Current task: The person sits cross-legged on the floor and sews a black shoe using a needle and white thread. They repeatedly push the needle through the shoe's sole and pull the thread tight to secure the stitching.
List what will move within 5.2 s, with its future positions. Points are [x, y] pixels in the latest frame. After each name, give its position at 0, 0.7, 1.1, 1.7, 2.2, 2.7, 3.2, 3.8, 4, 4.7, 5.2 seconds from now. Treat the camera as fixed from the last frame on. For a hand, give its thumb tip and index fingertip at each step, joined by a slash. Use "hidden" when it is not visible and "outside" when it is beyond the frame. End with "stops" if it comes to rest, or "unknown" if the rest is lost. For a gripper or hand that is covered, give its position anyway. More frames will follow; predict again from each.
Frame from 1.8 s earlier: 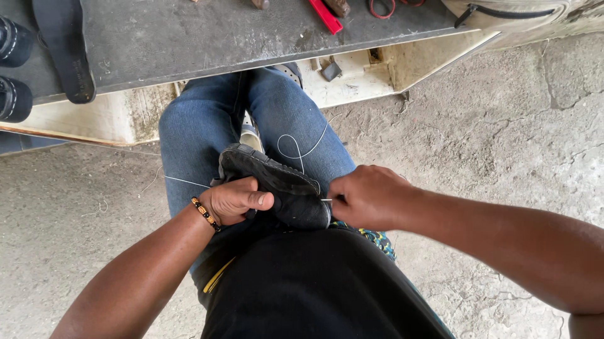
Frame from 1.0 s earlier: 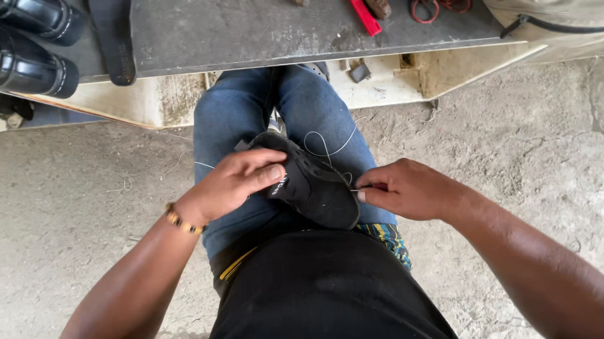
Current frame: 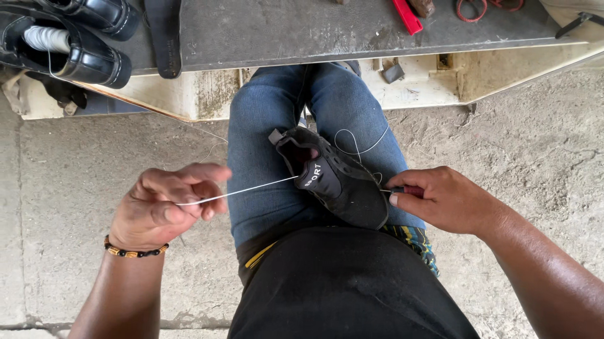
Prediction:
white thread: [245, 189] [251, 168] [250, 177] [250, 177] [250, 177] [250, 177] [250, 177] [250, 177] [250, 177] [230, 170] [285, 177]
left hand: [190, 214]/[195, 199] [195, 154]/[216, 133] [112, 120]/[207, 86] [154, 115]/[243, 96] [185, 125]/[211, 164] [201, 135]/[207, 169] [192, 114]/[247, 102] [261, 151]/[262, 119] [262, 152]/[260, 126] [226, 172]/[228, 171] [287, 175]/[305, 168]

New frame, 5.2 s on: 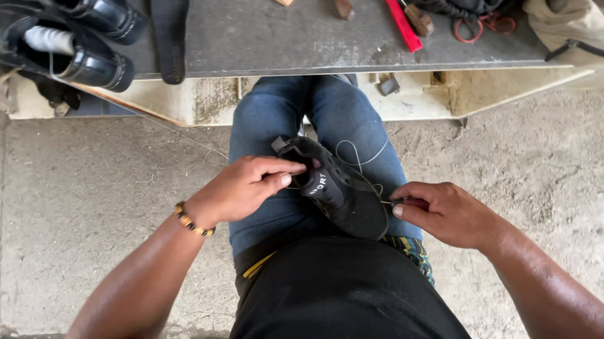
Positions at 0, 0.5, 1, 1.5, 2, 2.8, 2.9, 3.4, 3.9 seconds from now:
black sport shoe: [338, 190] [338, 190] [338, 190] [343, 193] [348, 196] [345, 196] [345, 196] [351, 190] [344, 192]
red-handled sewing awl: [404, 202] [405, 204] [405, 205] [400, 207] [394, 203] [391, 205] [393, 206] [411, 208] [411, 211]
white thread: [293, 187] [279, 169] [291, 194] [253, 190] [263, 193] [267, 190] [357, 162] [367, 161] [363, 161]
left hand: [290, 184]/[308, 177] [255, 178]/[260, 172] [268, 225]/[287, 218] [299, 193]/[312, 201] [313, 201]/[319, 208] [311, 202]/[310, 207] [313, 204]/[315, 208] [336, 201]/[332, 202] [325, 196]/[323, 194]
right hand: [397, 214]/[392, 208] [402, 217]/[393, 211] [401, 217]/[394, 209] [398, 219]/[392, 212] [395, 212]/[408, 216] [393, 216]/[402, 218] [390, 215]/[404, 219] [387, 219]/[423, 222] [390, 221]/[402, 220]

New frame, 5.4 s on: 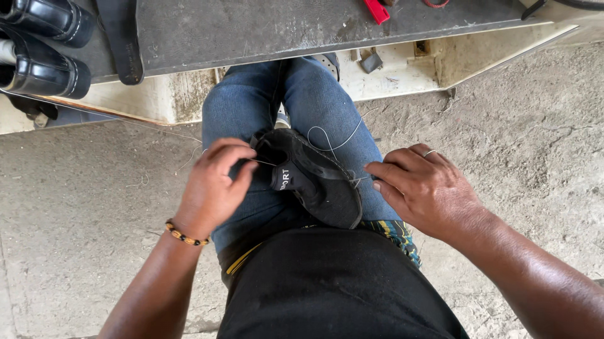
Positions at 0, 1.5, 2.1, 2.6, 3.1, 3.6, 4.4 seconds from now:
red-handled sewing awl: [376, 177] hidden hidden [359, 186] [360, 187] [412, 200] [379, 206]
white thread: [330, 148] [390, 129] [370, 183] [261, 158] [273, 155] [228, 154] [228, 154]
left hand: [253, 168]/[253, 159] [273, 183]/[272, 168] [260, 181]/[267, 171] [269, 171]/[246, 169] [253, 162]/[229, 174] [267, 157]/[287, 171] [306, 205]/[301, 214]
right hand: [375, 185]/[370, 173] [553, 101]/[510, 71] [388, 187]/[382, 187] [341, 197]/[365, 202] [348, 196]/[364, 200] [384, 207]/[387, 196] [357, 222]/[356, 200]

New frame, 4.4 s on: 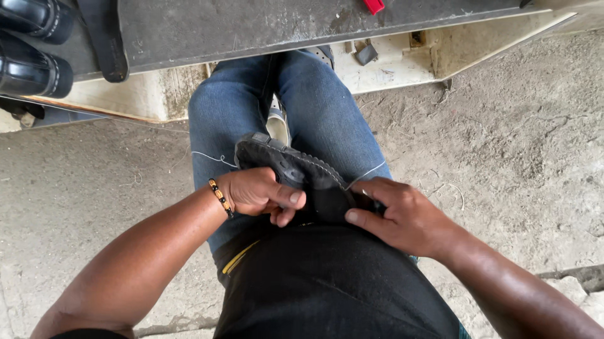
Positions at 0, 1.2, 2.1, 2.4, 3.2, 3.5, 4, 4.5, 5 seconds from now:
black sport shoe: [302, 179] [303, 177] [302, 178] [301, 178] [308, 181] [315, 181] stops
red-handled sewing awl: [376, 202] [359, 193] [359, 194] [355, 195] [376, 196] [379, 200] [373, 190] [387, 185] [379, 183]
white thread: [215, 158] [215, 158] [215, 158] [215, 158] [215, 158] [215, 158] [215, 158] [215, 158] [257, 199]
left hand: [301, 201]/[297, 211] [302, 201]/[292, 209] [308, 208]/[290, 219] [304, 215]/[295, 217] [308, 199]/[292, 216] [308, 198]/[314, 202] [303, 190]/[315, 195] [270, 194]/[252, 171] [194, 247]/[210, 242]
right hand: [353, 219]/[352, 196] [382, 208]/[358, 197] [373, 212]/[368, 204] [367, 206]/[364, 206] [373, 207]/[370, 204] [377, 212]/[394, 214] [369, 202]/[376, 202] [379, 194]/[374, 187] [378, 196]/[370, 187]

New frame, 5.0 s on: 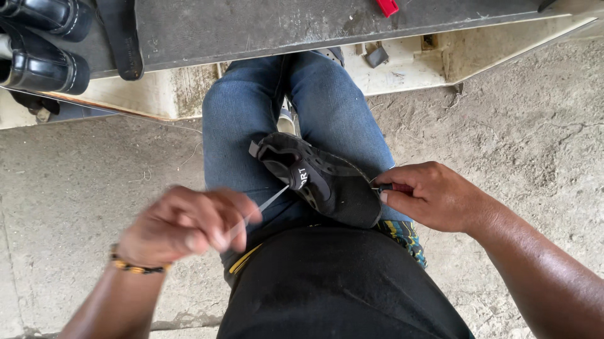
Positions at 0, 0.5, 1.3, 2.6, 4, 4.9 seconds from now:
white thread: [269, 201] [274, 180] [383, 174] [384, 176] [374, 176] [255, 161]
left hand: [206, 247]/[221, 242] [270, 179]/[290, 176] [313, 218]/[298, 221] [301, 200]/[299, 193] [248, 166]/[236, 179] [240, 168]/[236, 148]
right hand: [385, 201]/[377, 191] [387, 197]/[380, 196] [381, 204]/[379, 196] [375, 202]/[400, 206] [362, 214]/[383, 202] [395, 194]/[385, 180]

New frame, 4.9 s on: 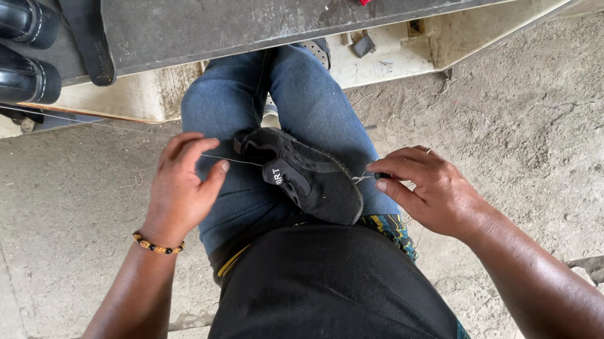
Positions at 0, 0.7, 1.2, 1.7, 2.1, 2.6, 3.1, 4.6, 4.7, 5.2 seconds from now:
black sport shoe: [305, 178] [305, 178] [305, 178] [307, 175] [303, 173] [306, 174] [301, 179] [303, 133] [305, 133] [294, 150]
red-handled sewing awl: [382, 176] [577, 141] [390, 179] [369, 182] [360, 182] [389, 179] [375, 192] [372, 130] [372, 129] [357, 137]
white thread: [236, 161] [415, 149] [238, 179] [203, 166] [262, 158] [249, 161] hidden [185, 177] stops
left hand: [223, 169]/[217, 149] [246, 183]/[240, 163] [215, 191]/[206, 206] [267, 183]/[269, 166] [257, 165]/[230, 177] [232, 162]/[228, 164] [232, 172]/[225, 159] unknown
right hand: [380, 187]/[369, 173] [575, 141]/[528, 137] [381, 181]/[367, 165] [347, 193]/[363, 190] [343, 193]/[361, 196] [370, 184]/[373, 183] [352, 210]/[360, 182] [354, 143]/[353, 133] [352, 137]/[351, 126] [346, 151]/[345, 147]

